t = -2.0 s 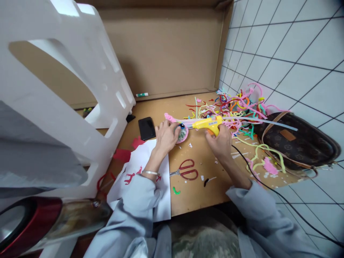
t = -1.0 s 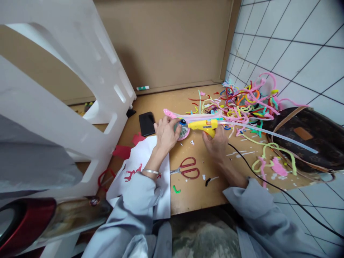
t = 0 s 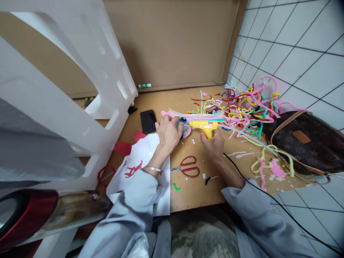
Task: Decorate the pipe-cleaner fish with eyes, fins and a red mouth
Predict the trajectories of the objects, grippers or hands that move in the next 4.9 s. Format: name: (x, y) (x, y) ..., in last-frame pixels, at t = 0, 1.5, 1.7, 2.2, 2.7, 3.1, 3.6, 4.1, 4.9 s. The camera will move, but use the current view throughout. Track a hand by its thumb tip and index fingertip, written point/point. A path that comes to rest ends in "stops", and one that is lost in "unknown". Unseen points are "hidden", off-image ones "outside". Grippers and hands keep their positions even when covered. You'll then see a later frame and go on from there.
yellow hot glue gun: (205, 126) (205, 125) (207, 126) (226, 144) stops
right hand: (201, 133)/(209, 134) (203, 133)/(208, 135) (203, 133)/(209, 135) (229, 150)/(234, 149) (199, 122)/(194, 124) (191, 128)/(184, 127) (187, 128)/(182, 127) (187, 129)/(182, 129) (196, 126)/(195, 127)

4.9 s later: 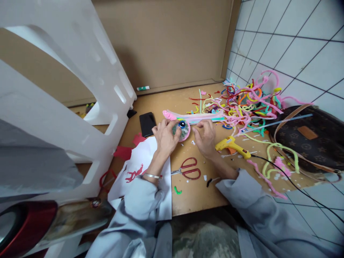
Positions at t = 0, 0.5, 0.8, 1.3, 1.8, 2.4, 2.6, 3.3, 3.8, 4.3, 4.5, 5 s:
left hand: (179, 127)/(178, 122) (179, 127)/(177, 125) (178, 128)/(176, 126) (175, 127)/(169, 124) (173, 128)/(170, 126) (175, 128)/(171, 127) (177, 128)/(172, 127) stops
right hand: (194, 127)/(193, 129) (191, 125)/(191, 119) (188, 126)/(191, 113) (185, 134)/(189, 117) (190, 133)/(186, 124) (186, 136)/(185, 138) (182, 139)/(181, 140) (181, 142)/(179, 141) (181, 140)/(180, 140) (180, 141)/(179, 140) (180, 142)/(179, 143) (180, 146)/(179, 146)

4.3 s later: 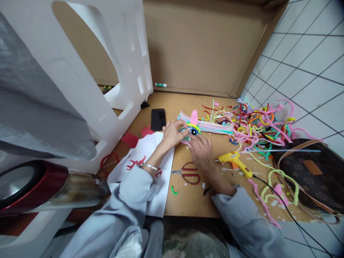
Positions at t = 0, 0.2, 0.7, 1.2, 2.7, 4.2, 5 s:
right hand: (189, 144)/(187, 143) (188, 145)/(187, 145) (188, 148)/(186, 148) (199, 142)/(201, 133) (201, 138)/(202, 130) (208, 134)/(208, 136) (208, 135)/(205, 134)

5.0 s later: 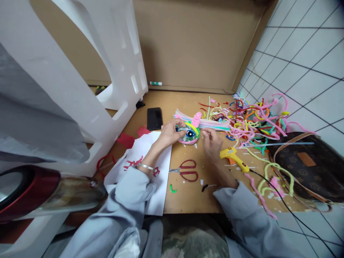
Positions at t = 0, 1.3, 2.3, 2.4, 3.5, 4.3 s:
left hand: (185, 132)/(184, 128) (187, 132)/(186, 129) (191, 133)/(189, 131) stops
right hand: (204, 132)/(201, 131) (204, 134)/(199, 126) (198, 137)/(195, 125) (195, 138)/(193, 126) (195, 138)/(198, 123) (195, 138)/(197, 123)

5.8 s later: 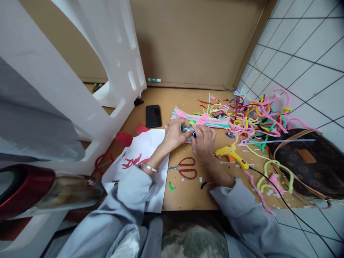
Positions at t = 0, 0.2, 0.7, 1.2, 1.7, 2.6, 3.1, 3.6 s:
pipe-cleaner fish with eyes and pink fins: (189, 132) (189, 132) (190, 132) (193, 131) (194, 127) (195, 126) stops
left hand: (189, 131)/(188, 128) (188, 131)/(188, 128) (189, 132)/(187, 128) (192, 126)/(194, 126) (178, 115)/(179, 114) (184, 121)/(186, 124) stops
right hand: (193, 136)/(191, 125) (194, 138)/(188, 127) (194, 139)/(199, 124) (206, 128)/(208, 122) (207, 126)/(208, 121) (212, 123)/(210, 119) stops

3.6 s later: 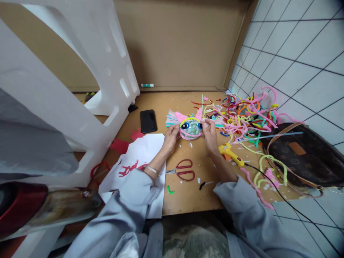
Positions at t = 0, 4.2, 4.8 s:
right hand: (204, 123)/(204, 120) (231, 162)/(226, 154) (272, 143)/(267, 143)

